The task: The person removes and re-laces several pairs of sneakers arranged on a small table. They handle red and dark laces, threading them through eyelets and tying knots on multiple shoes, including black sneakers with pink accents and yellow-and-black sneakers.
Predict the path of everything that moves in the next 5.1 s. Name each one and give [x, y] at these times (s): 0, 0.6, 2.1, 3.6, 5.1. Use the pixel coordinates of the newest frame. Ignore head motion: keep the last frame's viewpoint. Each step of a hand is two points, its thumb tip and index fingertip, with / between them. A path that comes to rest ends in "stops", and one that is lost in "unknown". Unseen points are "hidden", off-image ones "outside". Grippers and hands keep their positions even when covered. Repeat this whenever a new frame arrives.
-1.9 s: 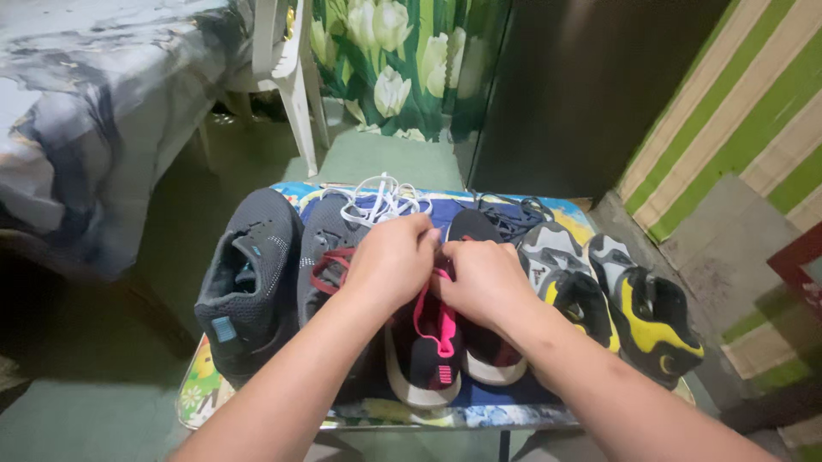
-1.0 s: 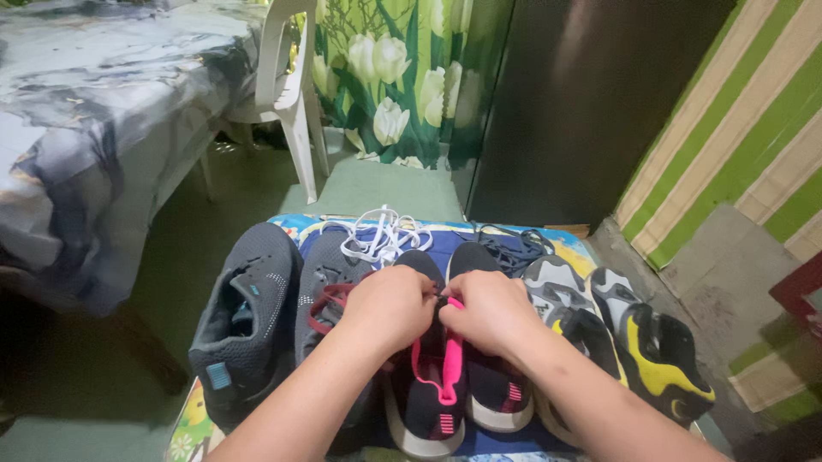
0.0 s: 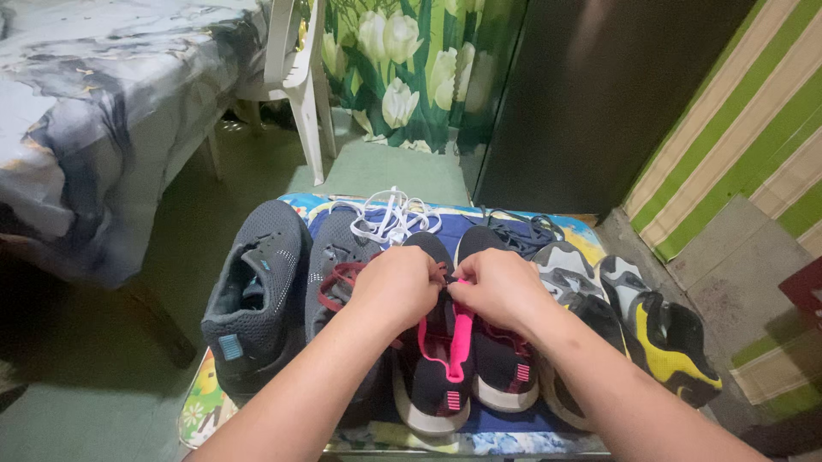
right hand: [456, 293]/[464, 283] [456, 292]/[461, 281] [455, 293]/[461, 283] [456, 291]/[460, 287] [463, 277]/[452, 290]

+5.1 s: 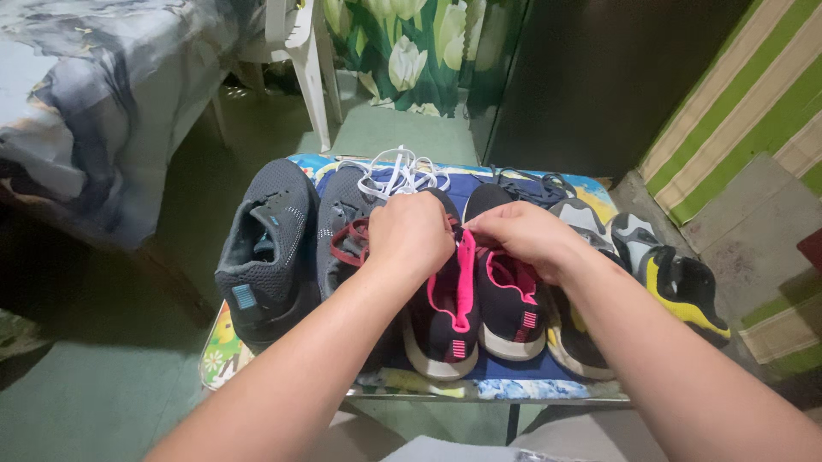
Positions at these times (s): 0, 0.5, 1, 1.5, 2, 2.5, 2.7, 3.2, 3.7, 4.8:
dark red shoelace: [456, 227] [453, 226] [455, 232] [453, 227] [442, 225] [449, 231] [448, 230] [456, 234] [531, 227] [506, 219]
left hand: [443, 228]/[442, 230] [441, 241]/[431, 195] [439, 251]/[410, 220] [438, 267]/[401, 209] [425, 223]/[399, 229] [389, 251]/[380, 237] [405, 222]/[397, 231] [474, 166]/[459, 192] [481, 202]/[470, 207] [495, 155]/[491, 141]
right hand: [473, 227]/[461, 240] [501, 203]/[506, 208] [577, 203]/[577, 191] [547, 209]/[545, 213] [483, 235]/[482, 222] [543, 231]/[547, 234] [550, 219]/[557, 218] [541, 177]/[559, 204] [676, 209]/[670, 203] [563, 258]/[584, 250]

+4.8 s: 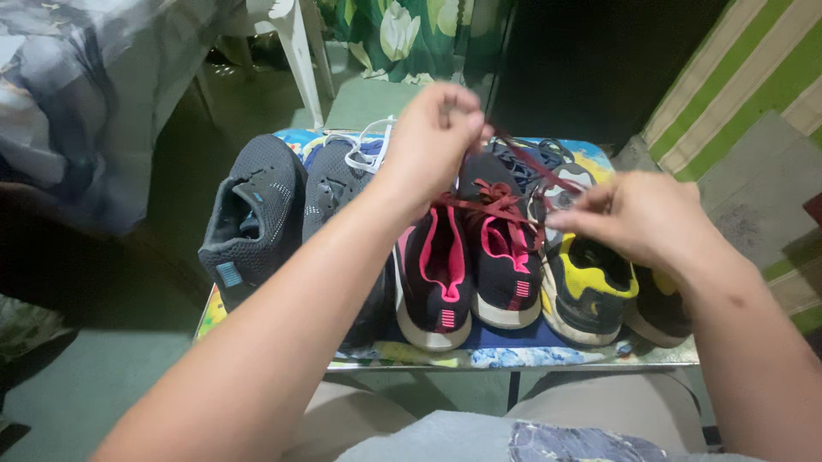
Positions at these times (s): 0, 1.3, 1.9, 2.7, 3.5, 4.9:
dark red shoelace: [495, 186] [478, 190] [428, 203] [523, 197] [430, 201] [421, 195]
left hand: [480, 119]/[477, 104] [456, 206]/[416, 140] [407, 223]/[415, 219] [406, 205]/[412, 214] [416, 204]/[399, 214] [380, 128]/[391, 144]
right hand: [554, 225]/[575, 215] [580, 108]/[566, 109] [436, 224]/[437, 215] [421, 223]/[423, 210] [451, 248]/[477, 248] [551, 120]/[551, 165]

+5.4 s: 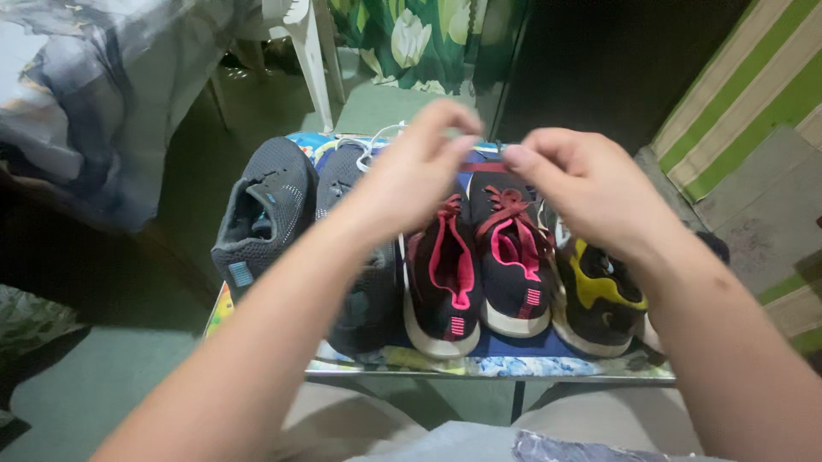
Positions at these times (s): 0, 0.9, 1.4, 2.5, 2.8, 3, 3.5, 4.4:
left hand: [467, 141]/[467, 129] [417, 167]/[414, 178] [456, 223]/[448, 219] [464, 233]/[445, 198] [453, 254]/[418, 205] [456, 253]/[416, 199] [455, 250]/[404, 196] [397, 177]/[386, 169]
right hand: [511, 158]/[513, 186] [455, 244]/[476, 219] [486, 231]/[483, 223] [525, 190]/[526, 198] [630, 187]/[636, 166] [492, 217]/[492, 191] [612, 195]/[620, 166] [613, 191]/[615, 210]

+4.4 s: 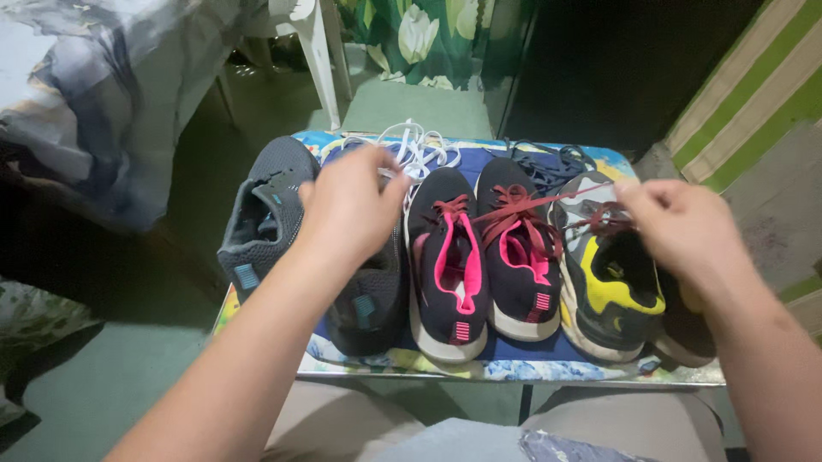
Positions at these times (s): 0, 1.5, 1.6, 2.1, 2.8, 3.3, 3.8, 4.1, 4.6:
left hand: [406, 179]/[394, 171] [384, 155]/[394, 146] [381, 160]/[388, 152] [370, 173]/[374, 168] [453, 251]/[426, 244] [431, 240]/[428, 243] [425, 211]/[412, 218] [356, 161]/[358, 175] [409, 168]/[414, 173]
right hand: [625, 193]/[627, 212] [623, 173]/[627, 215] [639, 164]/[631, 202] [681, 188]/[682, 190] [515, 198]/[495, 190] [451, 238]/[454, 233] [455, 255]/[458, 232] [476, 260]/[509, 205] [470, 264]/[501, 223]

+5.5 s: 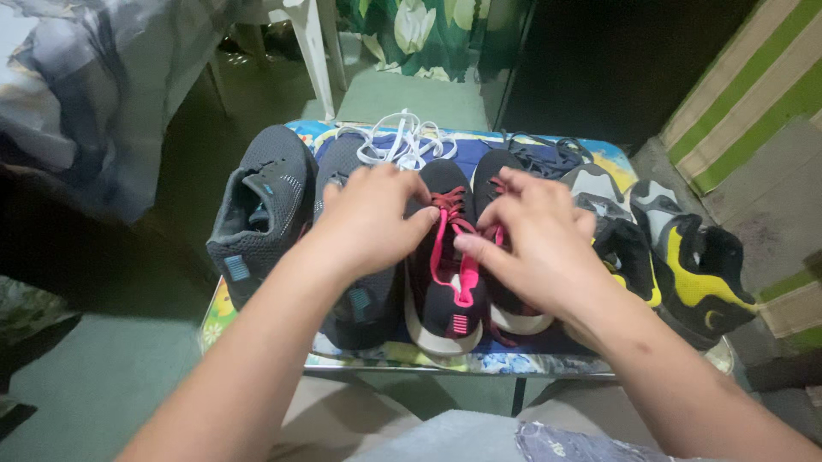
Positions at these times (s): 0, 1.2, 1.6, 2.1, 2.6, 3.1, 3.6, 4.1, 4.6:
dark red shoelace: [448, 203] [458, 217] [457, 202] [457, 200] [457, 201] [459, 200] [452, 210] stops
left hand: [433, 215]/[422, 195] [476, 180]/[450, 219] [452, 190]/[448, 192] [454, 218]/[453, 218] [464, 227]/[457, 232] [471, 228]/[465, 223] [449, 266]/[413, 198] [452, 244]/[418, 234] [389, 186]/[363, 191]
right hand: [467, 252]/[490, 236] [479, 203]/[474, 205] [478, 234]/[483, 229] [498, 230]/[488, 232] [495, 231]/[484, 234] [488, 230]/[491, 233] [667, 157]/[692, 126] [494, 234]/[495, 226] [606, 191]/[616, 182]

